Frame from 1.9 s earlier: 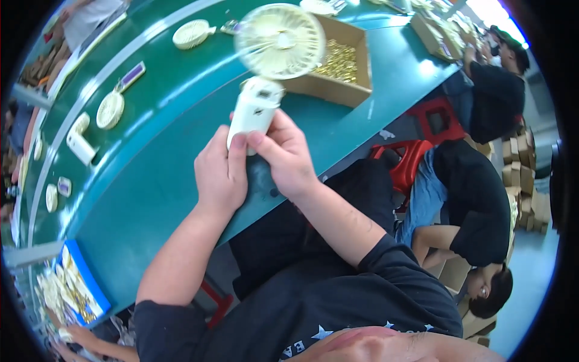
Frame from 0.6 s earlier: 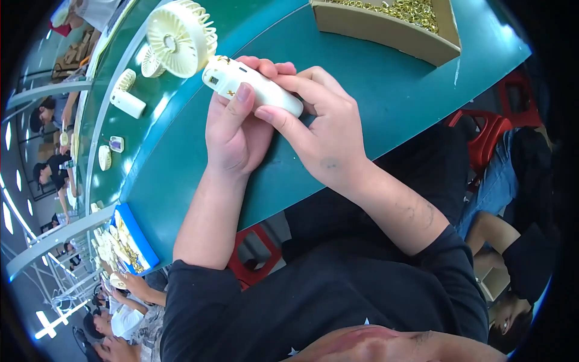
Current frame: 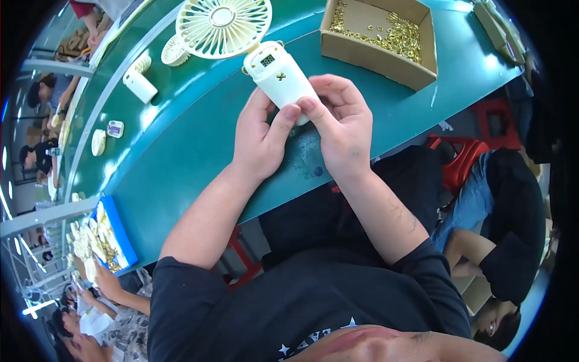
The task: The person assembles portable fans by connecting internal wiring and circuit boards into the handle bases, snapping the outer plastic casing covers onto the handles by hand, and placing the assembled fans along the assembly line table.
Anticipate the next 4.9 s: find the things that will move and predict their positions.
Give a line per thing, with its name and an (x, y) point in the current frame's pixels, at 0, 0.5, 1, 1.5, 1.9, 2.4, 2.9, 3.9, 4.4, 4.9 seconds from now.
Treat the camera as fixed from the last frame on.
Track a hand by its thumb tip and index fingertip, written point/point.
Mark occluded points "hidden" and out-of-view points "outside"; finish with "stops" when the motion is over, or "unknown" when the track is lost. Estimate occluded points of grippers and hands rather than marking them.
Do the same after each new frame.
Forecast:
assembled cream handheld fan: (255, 56) (330, 95) (310, 92) (303, 86) (278, 105) (260, 83) (130, 45) (166, 55) hidden hidden
left hand: (294, 105)/(294, 83) (301, 143)/(290, 116) (292, 148)/(276, 124) (282, 144)/(254, 132) (283, 159)/(254, 153) (271, 144)/(247, 140) (161, 95)/(201, 122) (189, 50)/(177, 84) unknown
right hand: (300, 102)/(306, 80) (309, 131)/(295, 88) (292, 127)/(282, 99) (294, 116)/(281, 84) (271, 138)/(260, 117) (250, 111)/(246, 96) (197, 65)/(190, 76) (230, 100)/(238, 93) (342, 204)/(352, 196) (418, 289)/(417, 287)

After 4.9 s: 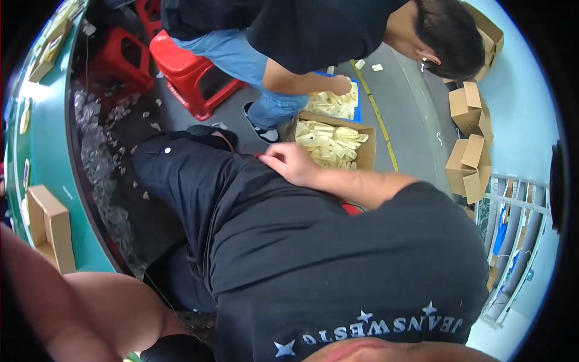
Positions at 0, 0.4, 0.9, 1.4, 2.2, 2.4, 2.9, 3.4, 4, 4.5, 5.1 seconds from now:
blue tray of cream casing covers: (333, 98) (333, 98) (333, 98) (333, 98) (333, 98) (333, 98) (287, 84) (276, 100) (275, 99) (285, 80) (276, 78)
right hand: (248, 163)/(252, 163) (320, 156)/(325, 154) (320, 144)/(337, 135) (318, 155)/(322, 156) (273, 101)/(279, 104) (269, 109)/(277, 110) (250, 106)/(256, 107) (300, 101)/(303, 102) (315, 119)/(322, 114) (332, 106)/(336, 103) (339, 105)/(341, 103)

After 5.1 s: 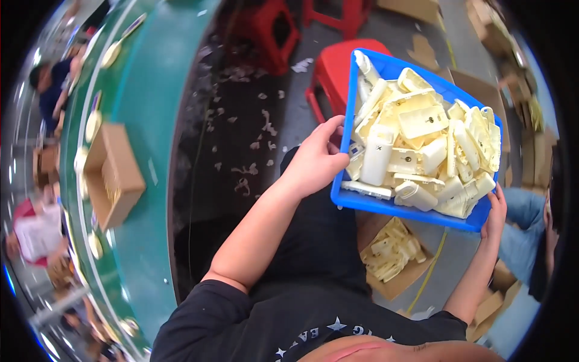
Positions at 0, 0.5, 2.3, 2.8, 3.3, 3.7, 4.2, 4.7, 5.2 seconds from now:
blue tray of cream casing covers: (418, 140) (395, 144) (285, 96) (259, 83) (203, 94) stops
cardboard box of gold clasps: (113, 174) (113, 174) (160, 125) (156, 154) (164, 152) (168, 149) (185, 125) stops
open-handled fan with purple battery: (98, 243) (98, 243) (98, 243) (98, 243) (98, 243) (98, 243) (81, 171) (86, 203) (110, 190)
left hand: (349, 157)/(351, 122) (317, 174)/(318, 140) (185, 146)/(177, 140) (165, 178)/(154, 177) (168, 192)/(161, 180) (162, 194)/(150, 177) (146, 176)/(142, 169) (113, 162)/(132, 150) (116, 163)/(125, 160)
right hand: (491, 190)/(493, 179) (476, 175)/(471, 168) (289, 159)/(338, 134) (270, 124)/(323, 111) (267, 134)/(326, 118) (185, 61)/(187, 42) (178, 62)/(191, 51) (108, 154)/(119, 134) (144, 197)/(143, 175)

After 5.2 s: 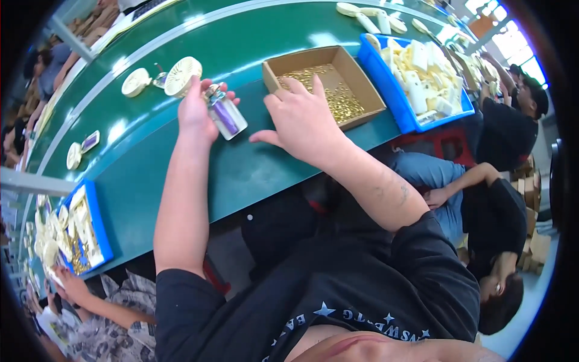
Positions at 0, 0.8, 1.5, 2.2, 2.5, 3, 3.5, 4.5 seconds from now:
open-handled fan with purple battery: (203, 93) (234, 83) (242, 77) (239, 76) (235, 79) (234, 80) (232, 80) (229, 76)
left hand: (197, 76)/(215, 79) (223, 81)/(234, 85) (229, 103)/(231, 87) (222, 101)/(227, 94) (227, 98)/(228, 97) (222, 100)/(220, 97) (231, 104)/(227, 100) (226, 102)/(224, 102)
right hand: (254, 134)/(275, 104) (298, 108)/(298, 85) (246, 54)/(238, 49) (240, 65)/(239, 51) (238, 72)/(238, 54) (233, 75)/(235, 57) (241, 69)/(241, 57) (229, 73)/(234, 56)

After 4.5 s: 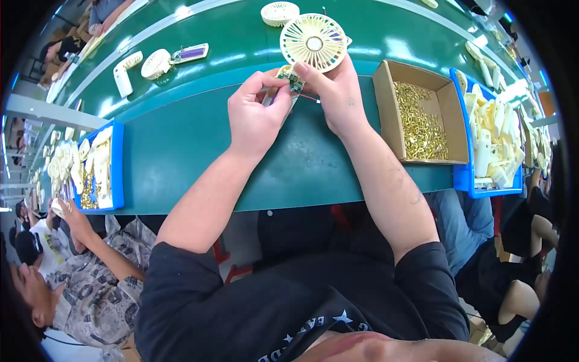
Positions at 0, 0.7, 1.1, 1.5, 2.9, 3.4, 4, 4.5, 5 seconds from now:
open-handled fan with purple battery: (302, 63) (316, 50) (304, 44) (298, 74) (288, 86) (272, 79) hidden hidden hidden
left hand: (289, 88)/(287, 88) (258, 129)/(227, 93) (215, 279)/(222, 276) (271, 235)/(275, 229) (255, 260)/(254, 251) (268, 266)/(267, 262) unknown
right hand: (302, 59)/(311, 41) (318, 49)/(311, 40) (305, 39)/(298, 35) (307, 60)/(302, 50) (284, 77)/(301, 56) (268, 55)/(274, 35) unknown

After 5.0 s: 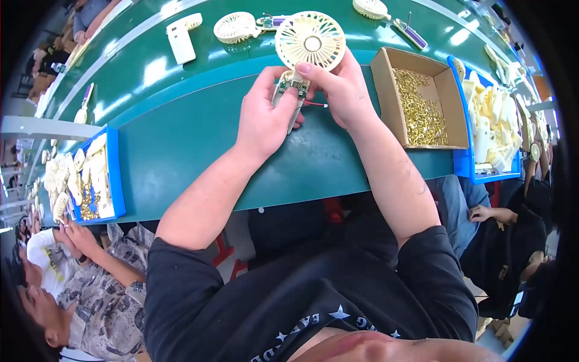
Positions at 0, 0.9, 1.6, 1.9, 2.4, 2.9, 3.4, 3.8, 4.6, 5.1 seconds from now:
open-handled fan with purple battery: (302, 67) (290, 71) (241, 57) (245, 53) (273, 54) (287, 56) (288, 57) (287, 55) (275, 53) (268, 50)
left hand: (294, 86)/(295, 80) (284, 75)/(303, 75) (240, 62)/(253, 54) (247, 61)/(256, 50) (270, 66)/(277, 53) (280, 70)/(287, 54) (280, 72)/(287, 56) (282, 71)/(288, 55) (276, 70)/(280, 50) (280, 78)/(274, 46)
right hand: (300, 63)/(305, 41) (292, 63)/(293, 46) (281, 76)/(274, 73) (285, 71)/(277, 72) (287, 85)/(286, 92) (291, 83)/(290, 92) (291, 82)/(290, 92) (294, 81)/(293, 91) (291, 76)/(289, 86) (292, 80)/(296, 78)

